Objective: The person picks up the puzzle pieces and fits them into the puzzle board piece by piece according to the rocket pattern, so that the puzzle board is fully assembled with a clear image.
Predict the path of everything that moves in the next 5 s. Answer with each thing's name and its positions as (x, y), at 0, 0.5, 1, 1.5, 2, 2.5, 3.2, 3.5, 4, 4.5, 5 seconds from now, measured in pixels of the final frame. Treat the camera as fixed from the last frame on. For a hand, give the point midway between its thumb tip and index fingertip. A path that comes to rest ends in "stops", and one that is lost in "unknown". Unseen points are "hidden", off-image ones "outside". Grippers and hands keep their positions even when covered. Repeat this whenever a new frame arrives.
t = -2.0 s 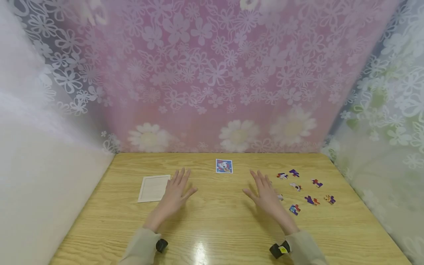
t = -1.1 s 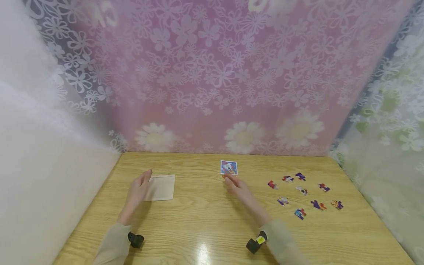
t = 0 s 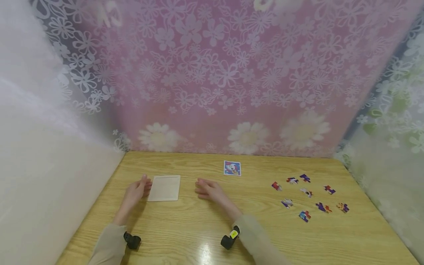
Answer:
square pale wooden puzzle board: (165, 188) (170, 190) (174, 191) (178, 191) (184, 191) (188, 192) (193, 193) (196, 193) (200, 194) (204, 194) (208, 195)
left hand: (153, 177) (158, 179) (162, 179) (166, 180) (172, 180) (176, 180) (181, 181) (183, 182) (188, 182) (192, 183) (196, 183)
right hand: (204, 180) (198, 183) (198, 184) (202, 184) (208, 184) (212, 185) (217, 186) (220, 186) (225, 187) (229, 188) (233, 189)

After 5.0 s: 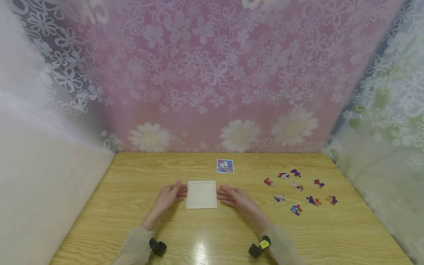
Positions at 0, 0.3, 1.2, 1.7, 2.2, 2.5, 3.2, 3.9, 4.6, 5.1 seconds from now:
square pale wooden puzzle board: (201, 194) (205, 195) (215, 196) (220, 196) (225, 197) (227, 198) stops
left hand: (189, 182) (191, 183) (200, 184) (205, 184) (212, 186) (213, 186) (213, 186) (218, 194) (219, 205) (220, 207)
right hand: (227, 187) (230, 188) (240, 189) (245, 189) (251, 190) (253, 191) (261, 187) (268, 172) (271, 180) (272, 181)

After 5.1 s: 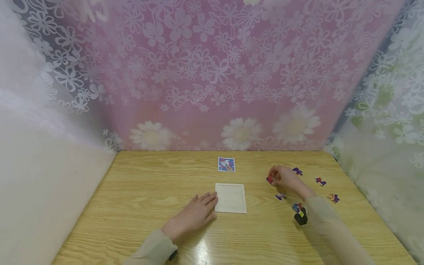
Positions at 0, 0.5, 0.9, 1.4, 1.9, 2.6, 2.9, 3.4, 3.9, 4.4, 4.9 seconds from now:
mostly red puzzle piece: (270, 180) (271, 179) (267, 174) (258, 174) (244, 177) (224, 189) stops
right hand: (274, 179) (274, 175) (272, 171) (263, 170) (249, 174) (228, 185) (226, 187) (225, 187) (224, 188) (228, 180) (246, 172)

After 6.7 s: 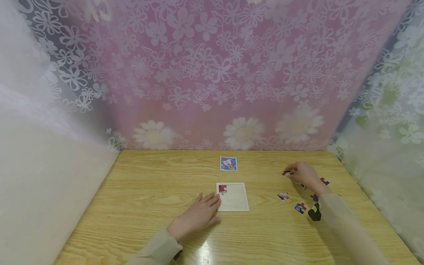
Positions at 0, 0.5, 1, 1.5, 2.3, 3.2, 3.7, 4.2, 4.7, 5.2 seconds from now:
red, white and purple puzzle piece: (288, 173) (289, 173) (288, 169) (282, 166) (268, 165) (247, 176) (238, 180) (232, 185) stops
right hand: (290, 172) (291, 173) (291, 167) (286, 162) (272, 162) (250, 172) (242, 177) (236, 182) (234, 184) (233, 187)

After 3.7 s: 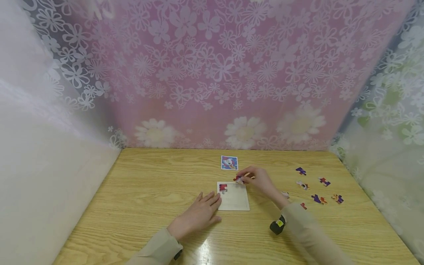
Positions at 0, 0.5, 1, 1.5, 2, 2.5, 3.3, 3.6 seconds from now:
red, white and purple puzzle piece: (239, 180) (232, 185) stops
right hand: (243, 176) (237, 181) (235, 184) (234, 186) (232, 187) (234, 180) (261, 169) (274, 163)

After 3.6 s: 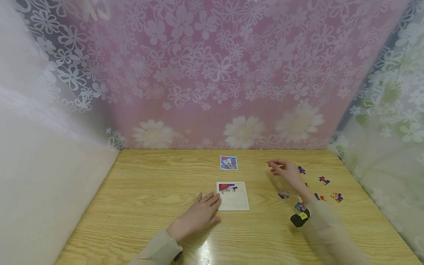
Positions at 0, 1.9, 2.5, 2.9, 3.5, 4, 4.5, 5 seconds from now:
dark purple puzzle piece: (301, 170) (299, 169) (300, 168) (298, 166) (290, 164) (282, 163) (275, 165) (270, 167)
right hand: (273, 163) (303, 169) (305, 165) (305, 163) (297, 160) (288, 159) (282, 161) (276, 163)

